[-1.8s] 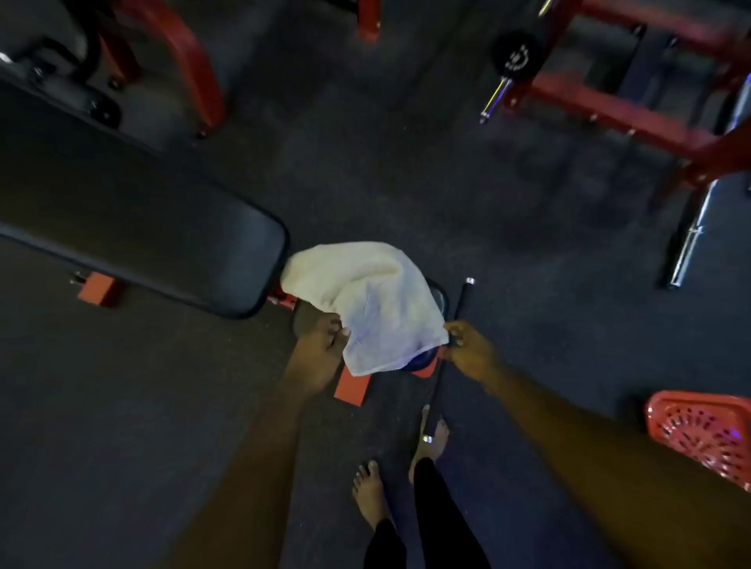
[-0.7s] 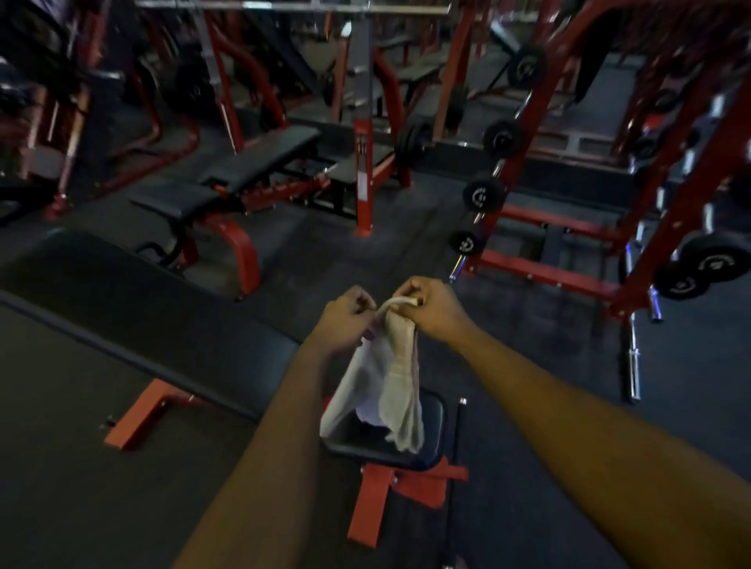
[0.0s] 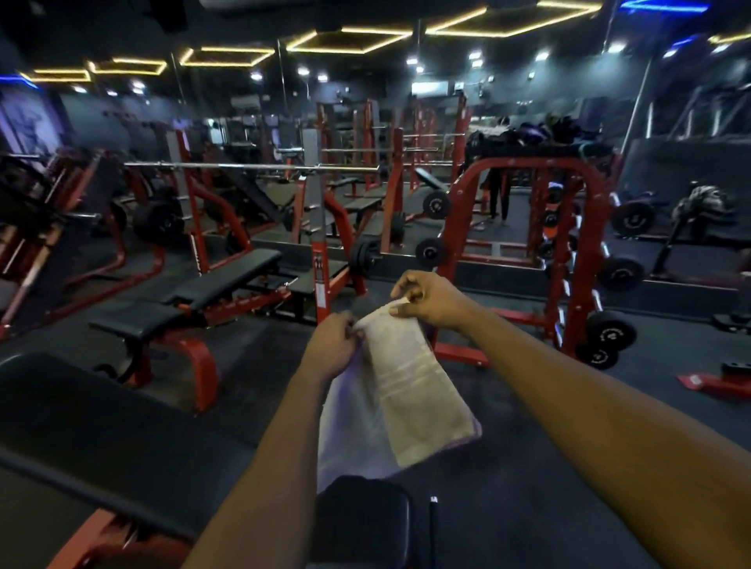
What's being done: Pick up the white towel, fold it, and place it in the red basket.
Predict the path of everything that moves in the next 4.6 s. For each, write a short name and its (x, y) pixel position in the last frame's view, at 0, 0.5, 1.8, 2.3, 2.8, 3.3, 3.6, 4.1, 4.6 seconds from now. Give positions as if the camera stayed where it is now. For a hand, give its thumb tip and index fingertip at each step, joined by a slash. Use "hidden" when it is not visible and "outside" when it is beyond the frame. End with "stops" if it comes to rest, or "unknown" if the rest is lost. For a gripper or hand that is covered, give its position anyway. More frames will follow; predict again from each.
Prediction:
white towel: (390, 399) (403, 392) (405, 355) (401, 389) (385, 401) (387, 394) (391, 393) (441, 380) (578, 420)
left hand: (358, 333)/(354, 333) (411, 333)/(409, 300) (337, 343)/(339, 340) (322, 338)/(297, 347) (347, 332)/(333, 336) (400, 320)/(387, 304) (395, 307)/(399, 292) (405, 359)/(399, 348) (599, 346)/(598, 342)
right hand: (391, 313)/(396, 299) (421, 290)/(415, 281) (491, 273)/(491, 276) (500, 352)/(518, 347) (441, 343)/(460, 338) (404, 326)/(405, 320) (405, 344)/(404, 319) (511, 321)/(501, 320) outside

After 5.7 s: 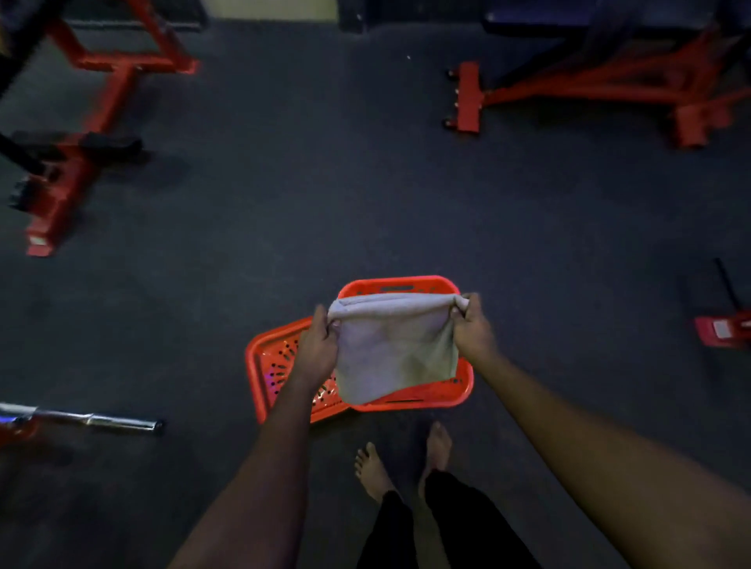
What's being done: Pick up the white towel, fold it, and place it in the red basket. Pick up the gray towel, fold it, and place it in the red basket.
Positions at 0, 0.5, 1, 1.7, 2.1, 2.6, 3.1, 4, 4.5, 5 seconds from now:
white towel: (395, 345) (400, 380) (401, 361) (401, 361) hidden hidden hidden hidden hidden hidden
left hand: (336, 322)/(335, 324) (364, 323)/(355, 319) (391, 267)/(386, 268) outside outside unknown
right hand: (455, 311)/(457, 306) (437, 323)/(454, 310) (472, 278)/(468, 273) outside unknown

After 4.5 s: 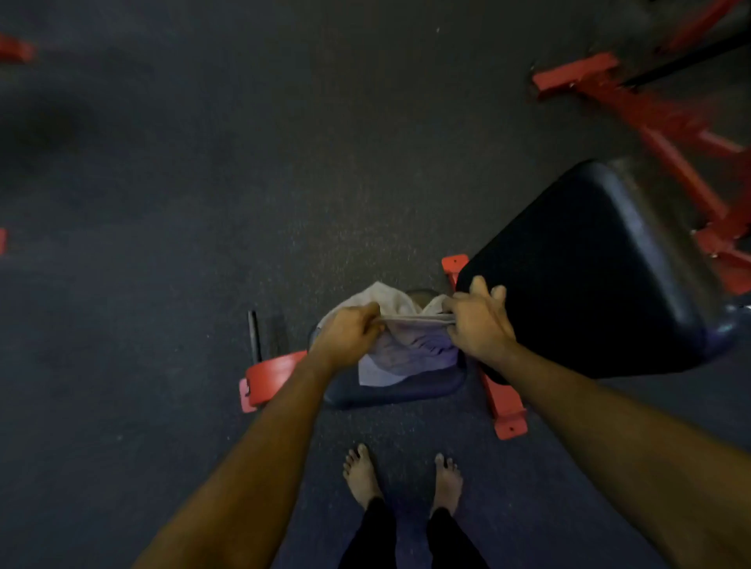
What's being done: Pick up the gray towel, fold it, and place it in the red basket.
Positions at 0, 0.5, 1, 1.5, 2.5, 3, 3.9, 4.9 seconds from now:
gray towel: (401, 334) (353, 237) (298, 110) (348, 206) (344, 245) (388, 299) (412, 371) (388, 353)
left hand: (377, 324)/(375, 330) (232, 98)/(215, 91) outside outside (248, 90)/(342, 46) (295, 187)/(271, 151) (358, 420)/(353, 405) (366, 348)/(346, 341)
right hand: (451, 321)/(446, 316) (534, 178)/(527, 179) outside outside (349, 47)/(387, 39) (491, 53)/(487, 53) (474, 380)/(474, 380) (408, 340)/(431, 330)

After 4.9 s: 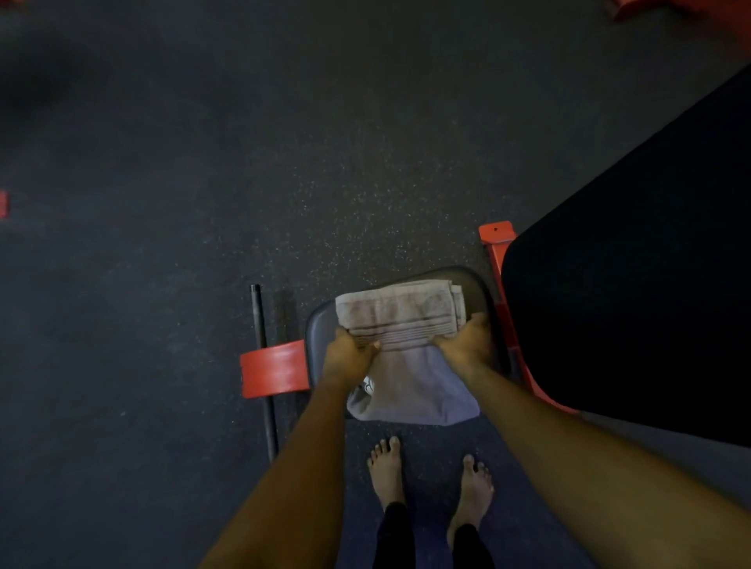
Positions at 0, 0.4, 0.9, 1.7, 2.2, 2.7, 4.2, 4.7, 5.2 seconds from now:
gray towel: (406, 351) (405, 355) (410, 360) (407, 361) (404, 362) (403, 361) hidden hidden outside
left hand: (378, 344)/(353, 333) (350, 383)/(352, 387) (365, 417)/(364, 410) (348, 402)/(349, 412) (339, 397)/(329, 393) (357, 358)/(350, 372) unknown
right hand: (434, 335)/(465, 322) (396, 338)/(397, 303) (361, 335)/(355, 335) (346, 346)/(341, 335) (345, 360)/(335, 322) (431, 360)/(457, 357) unknown

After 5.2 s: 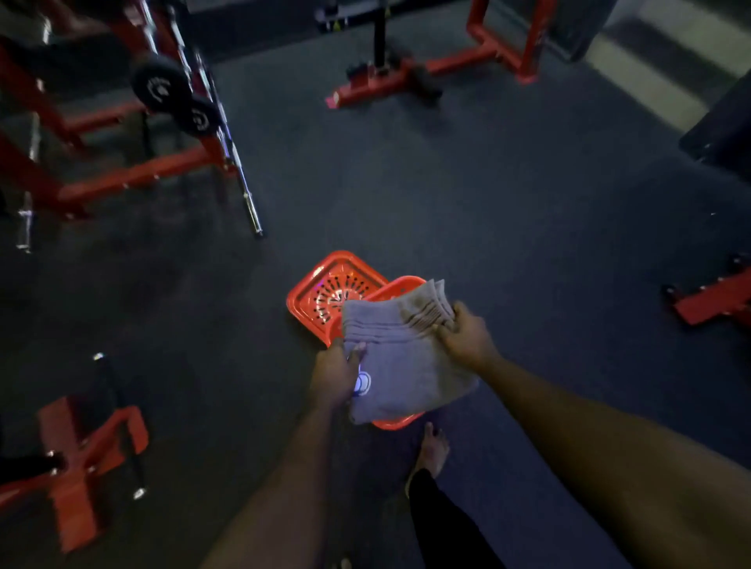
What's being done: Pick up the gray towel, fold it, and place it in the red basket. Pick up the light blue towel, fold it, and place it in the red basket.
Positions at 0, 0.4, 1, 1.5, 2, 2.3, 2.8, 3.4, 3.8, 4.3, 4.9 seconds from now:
gray towel: (406, 354) (407, 324) (423, 363) hidden hidden hidden hidden hidden hidden hidden hidden
left hand: (361, 343)/(351, 352) (369, 326)/(360, 334) (519, 265)/(507, 270) outside unknown
right hand: (441, 330)/(447, 319) (440, 307)/(448, 304) (620, 314)/(613, 311) outside unknown

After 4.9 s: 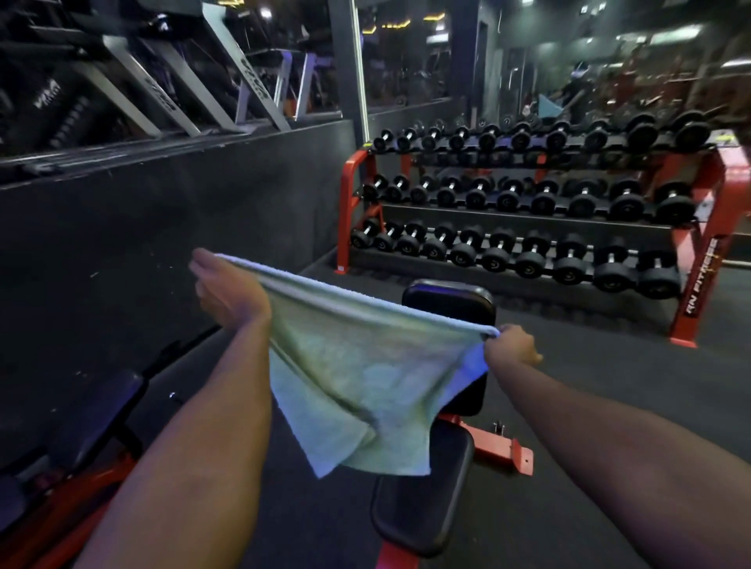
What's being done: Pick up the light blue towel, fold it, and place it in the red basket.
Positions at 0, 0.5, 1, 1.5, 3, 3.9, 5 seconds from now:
light blue towel: (364, 370) (404, 399) (390, 386) (413, 374) (409, 367) (428, 501) (374, 496)
left hand: (213, 264)/(209, 258) (305, 299)/(300, 296) (370, 292)/(381, 274) (378, 344)/(374, 327) (349, 286)/(351, 286) (380, 478)/(378, 480) (341, 496)/(335, 487)
right hand: (493, 340)/(491, 337) (439, 299)/(454, 303) (379, 301)/(397, 304) (435, 272)/(433, 264) (470, 281)/(458, 279) (490, 473)/(490, 480) (404, 471)/(406, 467)

